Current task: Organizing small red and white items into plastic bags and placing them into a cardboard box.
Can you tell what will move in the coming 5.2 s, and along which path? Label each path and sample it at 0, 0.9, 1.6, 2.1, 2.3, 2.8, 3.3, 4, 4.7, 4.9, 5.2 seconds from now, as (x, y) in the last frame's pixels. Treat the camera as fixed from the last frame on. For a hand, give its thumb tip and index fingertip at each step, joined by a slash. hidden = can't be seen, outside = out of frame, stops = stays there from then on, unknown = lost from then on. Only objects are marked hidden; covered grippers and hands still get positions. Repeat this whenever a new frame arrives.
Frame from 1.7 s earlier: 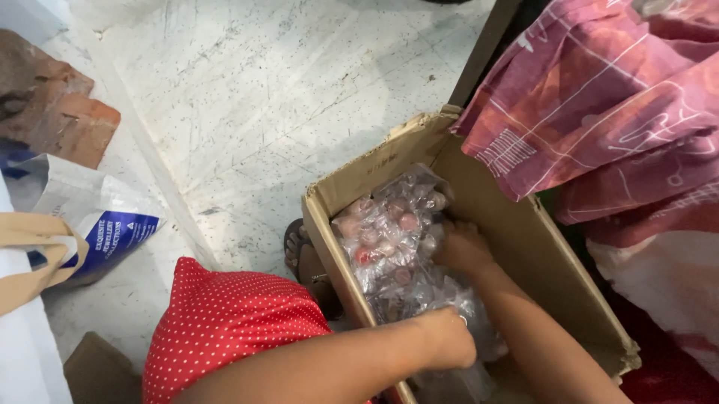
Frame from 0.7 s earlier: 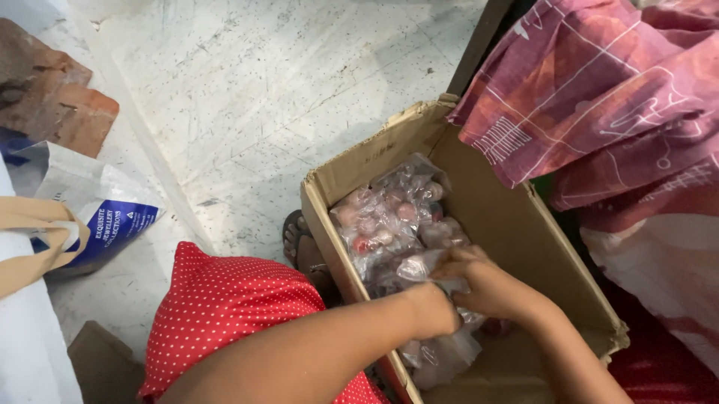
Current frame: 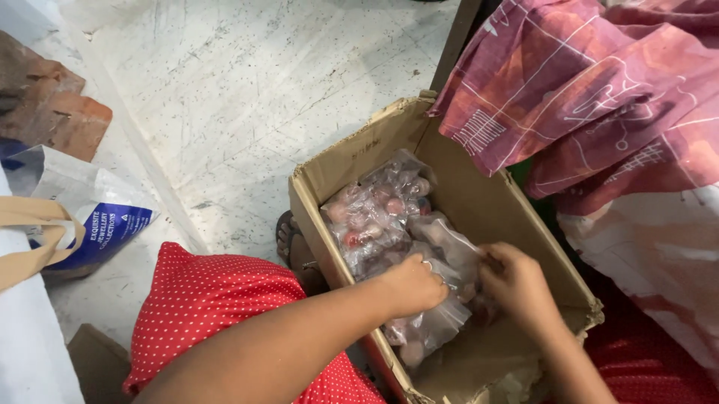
bunch of clear zip bags with small items: (427, 325) (425, 320) (415, 316) (408, 298) (411, 307) (407, 311) (412, 313) (397, 300) stops
small clear bag of pale items: (449, 247) (458, 262) hidden hidden hidden hidden hidden hidden hidden hidden hidden
clear zip bag of pink items: hidden hidden hidden hidden hidden hidden (469, 272) (424, 220) (413, 210) stops
left hand: (427, 298)/(428, 294) (432, 286)/(437, 279) (427, 283)/(426, 272) (400, 251)/(414, 233) (399, 284)/(407, 266) (421, 298)/(423, 272) (413, 274)/(414, 261) (396, 202)/(408, 189) (330, 119)/(353, 96) (353, 146)/(376, 127) (366, 161)/(376, 152)
right hand: (477, 271)/(478, 259) (459, 294)/(457, 283) (428, 298)/(431, 286) (432, 338)/(422, 325) (431, 352)/(427, 336) (418, 360)/(421, 336) (477, 270)/(478, 265) (441, 255)/(437, 233) (425, 240)/(410, 218) (392, 275)/(376, 247) (389, 274)/(372, 245)

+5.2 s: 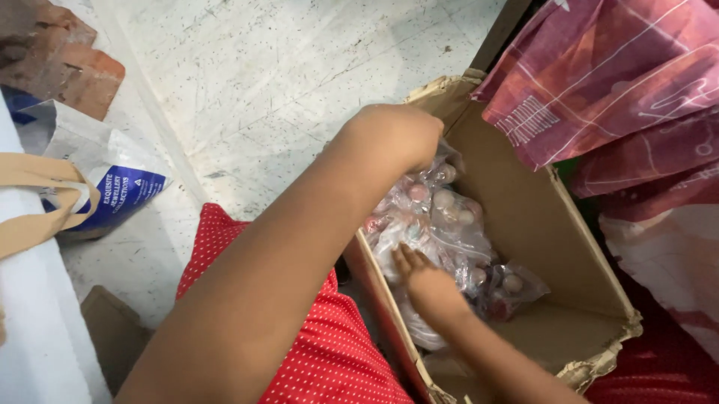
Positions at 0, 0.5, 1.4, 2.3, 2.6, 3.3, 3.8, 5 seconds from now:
clear zip bag of pink items: (458, 222) (458, 222) (484, 251) (542, 236) (540, 240) (546, 239) (553, 236) (554, 243)
clear zip bag of white items: hidden hidden hidden (438, 245) (438, 245) (438, 245) (426, 245) (446, 262)
left hand: (411, 159)/(422, 149) (445, 184)/(430, 167) (415, 213)/(416, 206) (409, 211)/(417, 202) (431, 186)/(426, 178) (442, 243)/(457, 233) (416, 228)/(424, 215) (445, 235)/(442, 234)
right hand: (416, 281)/(399, 247) (439, 333)/(408, 302) (516, 261)/(509, 246) (574, 241)/(566, 227) (573, 242)/(564, 227) (575, 241)/(567, 227) stops

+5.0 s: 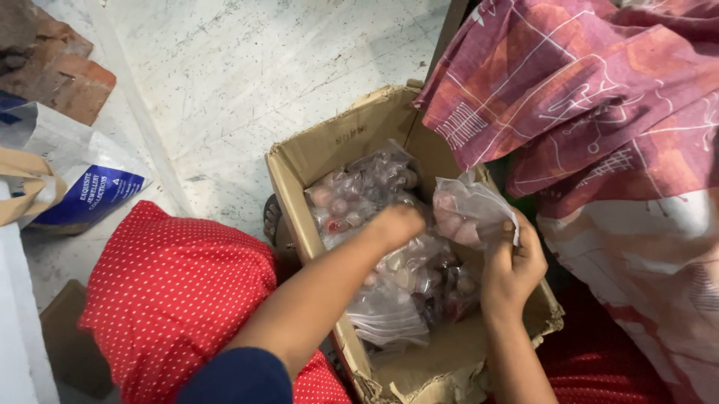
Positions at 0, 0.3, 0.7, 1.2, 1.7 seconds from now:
clear zip bag of white items: (407, 249) (401, 189) (404, 206) (392, 211) (392, 211)
left hand: (413, 228)/(411, 227) (397, 175)/(404, 162) (412, 184)/(411, 179) (408, 240)/(407, 237) (428, 264)/(422, 251)

